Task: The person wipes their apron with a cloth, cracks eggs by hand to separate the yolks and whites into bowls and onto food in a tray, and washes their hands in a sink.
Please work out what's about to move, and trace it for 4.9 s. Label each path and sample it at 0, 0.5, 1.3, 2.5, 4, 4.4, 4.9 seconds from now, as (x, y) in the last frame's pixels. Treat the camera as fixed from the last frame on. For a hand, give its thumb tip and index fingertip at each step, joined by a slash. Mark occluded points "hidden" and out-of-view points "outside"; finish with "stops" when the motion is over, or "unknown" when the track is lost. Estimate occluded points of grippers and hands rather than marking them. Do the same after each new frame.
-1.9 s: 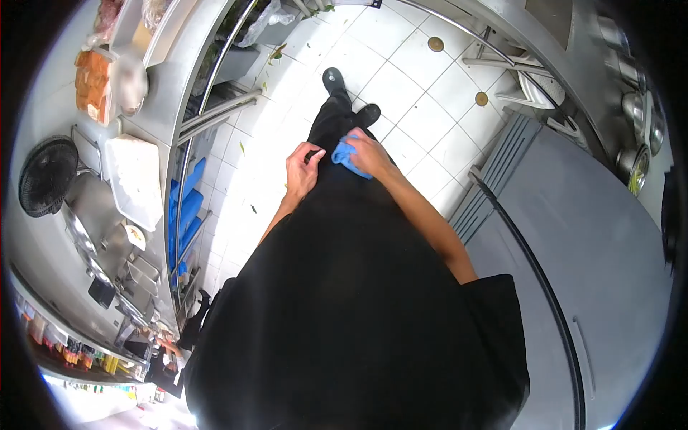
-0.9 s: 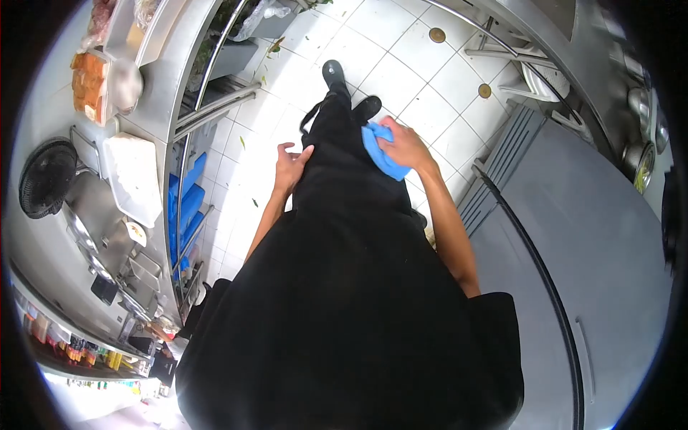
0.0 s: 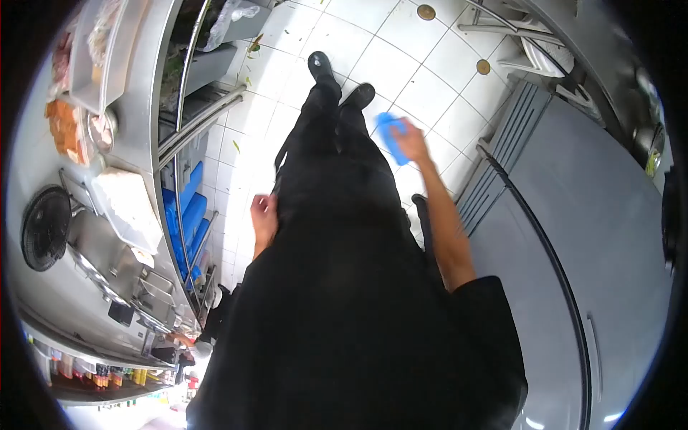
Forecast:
blue cloth: (391, 138) (382, 133) (352, 238) hidden (292, 299) stops
plastic tray of white seafood pieces: (129, 210) (129, 210) (129, 210) (129, 210) (123, 208) (117, 219) (126, 212)
left hand: (274, 197)/(273, 203) (264, 249)/(264, 254) (274, 118)/(275, 115) outside (138, 204)/(144, 195) (142, 221)/(151, 211) (149, 247)/(155, 239)
right hand: (390, 132)/(392, 125) (382, 129)/(385, 124) (369, 253)/(369, 246) (392, 127)/(394, 117) unknown

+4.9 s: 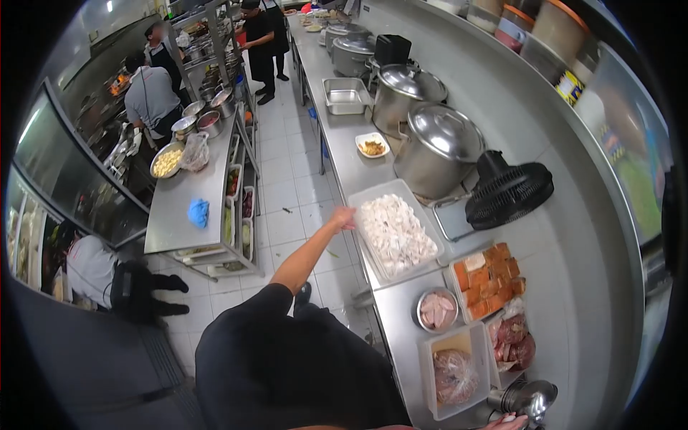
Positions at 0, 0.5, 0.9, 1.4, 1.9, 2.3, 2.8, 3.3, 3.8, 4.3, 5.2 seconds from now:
plastic tray of white seafood pieces: (394, 230) (391, 225) (384, 218) stops
shiny steel bowl: (535, 399) (397, 317) (402, 292) (420, 276) (430, 271) stops
shiny steel bowl: (519, 425) (519, 425) (519, 425) (519, 425) (519, 425) (519, 425) (525, 429) (471, 381) (394, 295) stops
white egg: hidden hidden hidden hidden hidden hidden hidden (465, 406) (427, 343) (389, 278) (400, 217)
left hand: (355, 209)/(352, 214) (357, 195)/(354, 198) (352, 187)/(347, 189) (348, 187)/(347, 190) (332, 219)/(331, 227) (338, 264)/(337, 269) (398, 288)/(395, 294) (403, 280)/(400, 285) (354, 222)/(351, 228) (356, 235)/(349, 240) (390, 220)/(399, 212)
right hand: (524, 413)/(523, 414) (381, 330)/(385, 333) (380, 303)/(384, 301) (401, 286)/(405, 285) (451, 328)/(454, 326) (497, 426)/(504, 427) outside (458, 402)/(462, 400) (380, 317)/(391, 310) (396, 285)/(391, 277) (395, 223)/(403, 221)

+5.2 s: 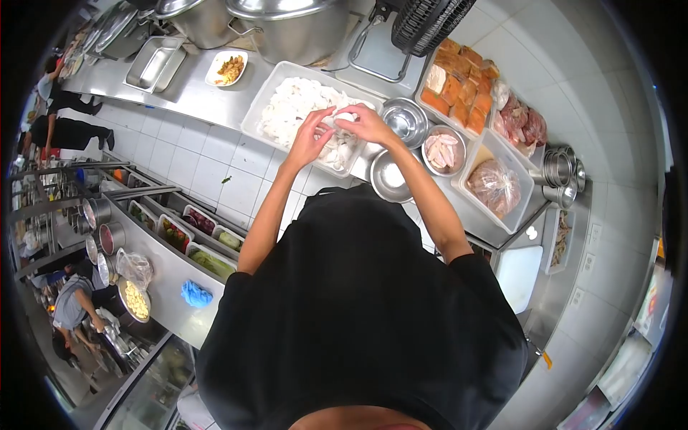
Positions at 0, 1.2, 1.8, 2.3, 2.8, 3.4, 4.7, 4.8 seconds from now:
white egg: (341, 118) (317, 114) (314, 115) (311, 109) (298, 84) (274, 98) hidden hidden
left hand: (333, 130)/(334, 113) (312, 121)/(314, 108) (308, 122)/(312, 112) (306, 116)/(311, 101) (294, 92)/(305, 77) (277, 107)/(279, 90) (451, 229)/(449, 231) (446, 238)/(441, 237)
right hand: (339, 124)/(343, 112) (376, 131)/(374, 118) (442, 232)/(440, 231) (336, 114)/(322, 113) (330, 95)/(314, 93) (357, 102)/(347, 99) (528, 243)/(530, 240) (531, 234)/(534, 228)

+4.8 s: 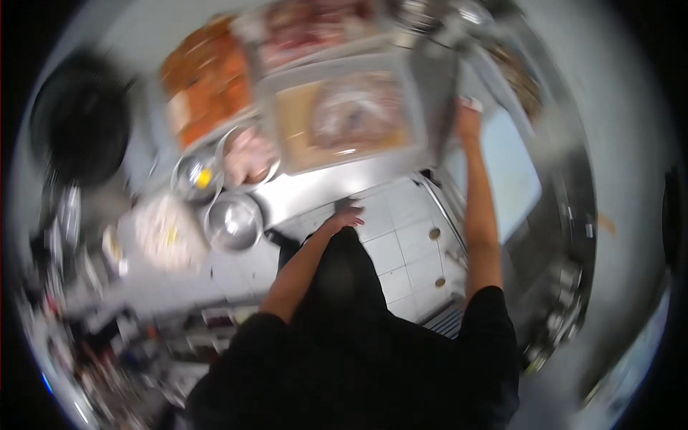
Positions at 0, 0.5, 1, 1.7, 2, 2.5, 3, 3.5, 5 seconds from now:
white egg: (466, 103) (402, 143) (169, 256) (164, 247) (157, 258) (171, 238) (227, 248) (282, 218) (140, 261)
left hand: (360, 207)/(361, 205) (236, 282)/(247, 278) (167, 281)/(176, 280) (164, 280)/(164, 276) (148, 288)/(152, 284) (153, 278)/(156, 274) (151, 284)/(155, 279) (155, 283)/(160, 279) (143, 269)/(136, 257)
right hand: (464, 110)/(461, 99) (404, 138)/(395, 132) (171, 262)/(163, 254) (170, 255)/(159, 245) (161, 263)/(153, 254) (170, 241)/(161, 231) (219, 253)/(221, 240) (277, 223)/(284, 213) (142, 268)/(138, 253)

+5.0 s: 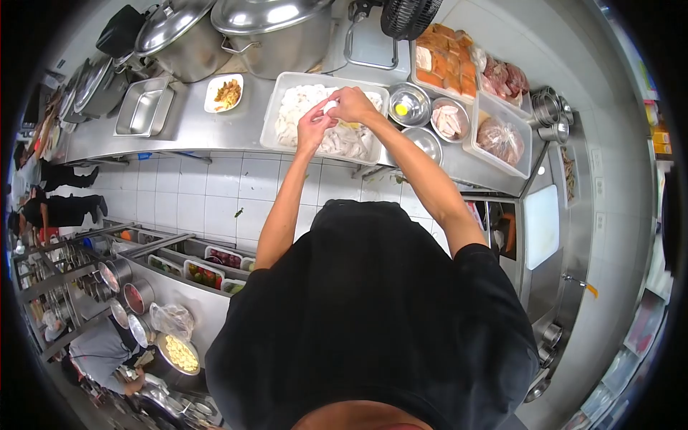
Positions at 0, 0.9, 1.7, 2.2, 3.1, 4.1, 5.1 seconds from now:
white egg: (330, 106) (325, 106) (323, 108) (317, 98) (282, 95) (320, 111) (468, 212)
left hand: (329, 115)/(327, 101) (321, 112)/(320, 100) (322, 115)/(319, 104) (317, 107)/(321, 91) (285, 103)/(284, 88) (324, 119)/(321, 104) (468, 204)/(466, 208)
right hand: (332, 113)/(332, 100) (418, 120)/(410, 110) (468, 156)/(457, 156) (331, 99)/(319, 103) (325, 78)/(313, 85) (398, 82)/(390, 86) (494, 230)/(489, 227)

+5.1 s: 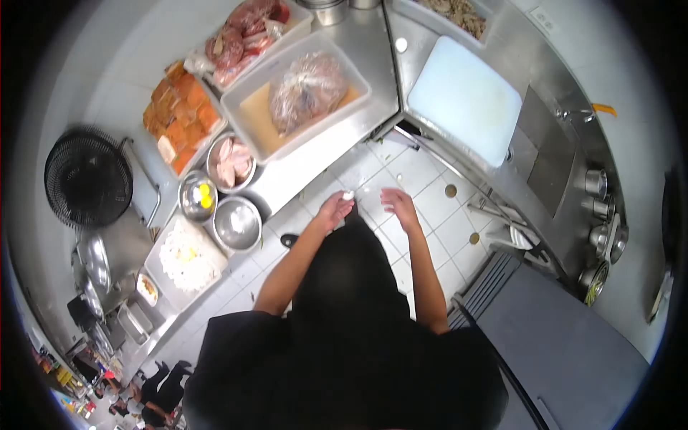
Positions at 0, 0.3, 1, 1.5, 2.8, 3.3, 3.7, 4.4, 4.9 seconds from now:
white egg: (401, 45) (401, 45) (371, 108) (295, 184) (164, 292) (166, 287) (169, 278) (165, 278) (153, 287)
left hand: (339, 191)/(345, 191) (325, 157)/(331, 150) (257, 265)/(264, 258) (229, 278)/(237, 268) (167, 299)/(163, 289) (169, 294)/(164, 283) (170, 286)/(166, 276) (166, 286)/(164, 277) (157, 292)/(148, 284)
right hand: (388, 192)/(382, 191) (406, 104)/(403, 105) (370, 92)/(364, 92) (291, 189)/(288, 177) (166, 300)/(161, 287) (162, 291)/(159, 282) (228, 261)/(226, 252) (218, 248)/(222, 248) (164, 263)/(162, 269)

